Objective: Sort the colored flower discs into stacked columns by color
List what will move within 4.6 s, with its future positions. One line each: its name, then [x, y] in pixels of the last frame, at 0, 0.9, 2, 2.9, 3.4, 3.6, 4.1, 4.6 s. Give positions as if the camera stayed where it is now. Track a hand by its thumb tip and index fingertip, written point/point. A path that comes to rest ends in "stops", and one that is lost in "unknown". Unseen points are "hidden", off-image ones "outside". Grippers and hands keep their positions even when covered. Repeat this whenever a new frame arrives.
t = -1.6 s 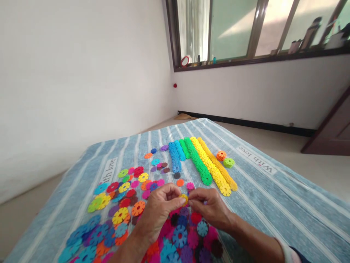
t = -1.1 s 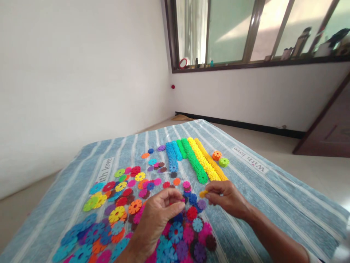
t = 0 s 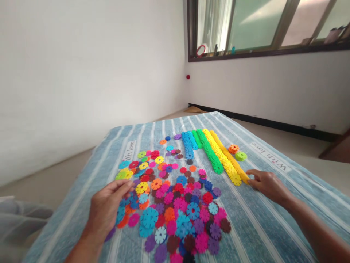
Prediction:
left hand: [133, 183]/[130, 182] [128, 190]/[131, 190] [131, 189]/[132, 190] [123, 189]/[125, 188] [118, 190]/[120, 190] [127, 194]/[128, 193] [126, 204]/[131, 197] [127, 201]/[130, 197]

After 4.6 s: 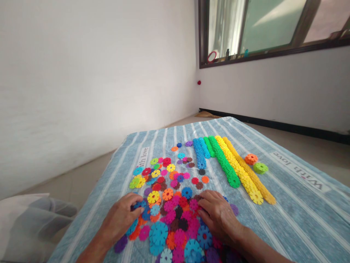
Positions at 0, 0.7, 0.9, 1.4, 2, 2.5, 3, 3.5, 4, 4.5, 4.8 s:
left hand: [142, 208]/[145, 203] [135, 212]/[139, 207] [136, 211]/[140, 206] [134, 207]/[138, 202] [132, 190]/[133, 182] [133, 186]/[133, 179] [133, 185]/[132, 180] [131, 188]/[132, 184] [152, 162]/[153, 159] [156, 164]/[155, 162] [154, 161]/[152, 161]

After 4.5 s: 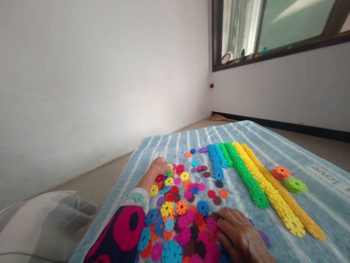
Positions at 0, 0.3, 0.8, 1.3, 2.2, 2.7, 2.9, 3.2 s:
lime green flower disc: [169, 167] [166, 167] [218, 214] [220, 220] [222, 215] [224, 211] stops
green flower disc: [170, 174] [170, 174] [170, 174] [180, 171] [200, 164] [231, 160] stops
left hand: [170, 169]/[169, 167] [168, 166]/[166, 166] [222, 218]/[219, 212] [172, 176]/[174, 176] [196, 165]/[196, 165] [226, 161]/[229, 162] stops
right hand: [221, 231]/[218, 234] [221, 230]/[217, 233] [225, 221]/[221, 211] [225, 220]/[222, 224] [224, 216]/[222, 223] [222, 215]/[221, 221] stops

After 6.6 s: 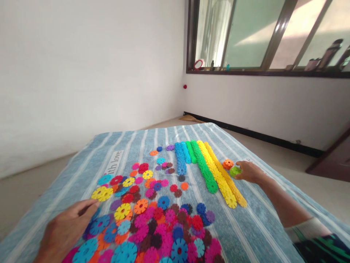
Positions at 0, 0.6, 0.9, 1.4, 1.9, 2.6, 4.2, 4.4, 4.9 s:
yellow flower disc: [122, 211] [122, 211] [122, 211] [122, 211] [120, 220] [123, 216] hidden [147, 180] [169, 215]
yellow flower disc: [148, 175] [148, 175] [148, 175] [148, 175] [148, 175] [148, 175] hidden [148, 181] [168, 216]
left hand: [94, 202]/[97, 205] [96, 210]/[101, 209] [96, 211]/[101, 211] [112, 213]/[114, 216] [125, 221]/[121, 225] [124, 220]/[128, 210] unknown
right hand: [236, 176]/[235, 166] [237, 179]/[236, 173] [232, 182]/[232, 176] [188, 231]/[183, 232] [187, 228]/[181, 228] [186, 226]/[182, 226] [186, 226]/[182, 228] [185, 226]/[182, 230] [185, 222]/[182, 226]

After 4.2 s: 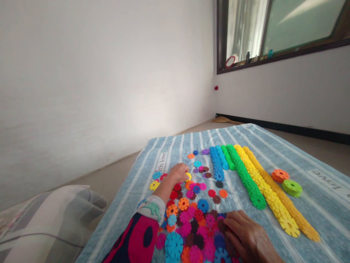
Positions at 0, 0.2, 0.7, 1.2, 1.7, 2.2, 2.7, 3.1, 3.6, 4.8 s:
yellow flower disc: hidden [187, 176] [208, 213] [219, 232] [224, 232] [285, 228] [295, 221] [298, 222] [295, 222] [297, 234]
yellow flower disc: hidden [188, 177] [210, 214] [221, 234] [226, 234] [286, 230] [295, 222] [295, 221] [292, 221] [295, 231]
right hand: [227, 229]/[222, 230] [226, 229]/[223, 232] [227, 225]/[223, 228] [227, 238]/[222, 238] [230, 236]/[227, 242] [295, 231]/[294, 240] [304, 222]/[294, 219] [304, 231]/[295, 213] [300, 229]/[291, 213] [235, 224]/[237, 229]

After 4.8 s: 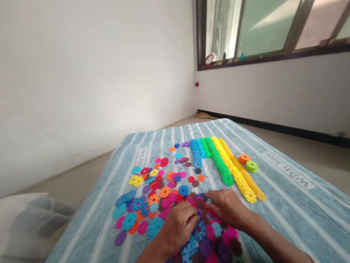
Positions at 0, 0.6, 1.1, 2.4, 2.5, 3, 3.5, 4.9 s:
small bunch of yellow flower discs: [136, 180] [136, 180] [135, 185] [160, 188] [167, 191] [191, 209] [195, 208] [253, 196]
left hand: [197, 216]/[197, 224] [185, 207]/[186, 214] [137, 190]/[138, 183] [158, 183]/[160, 188] [167, 186]/[167, 192] [191, 204]/[192, 211] [193, 204]/[198, 205] [196, 206]/[199, 207]
right hand: [208, 203]/[210, 207] [203, 203]/[201, 208] [203, 204]/[204, 210] [203, 202]/[203, 208] [202, 201]/[202, 207] [197, 208]/[199, 216] [197, 208]/[197, 213] [257, 195]/[250, 190]

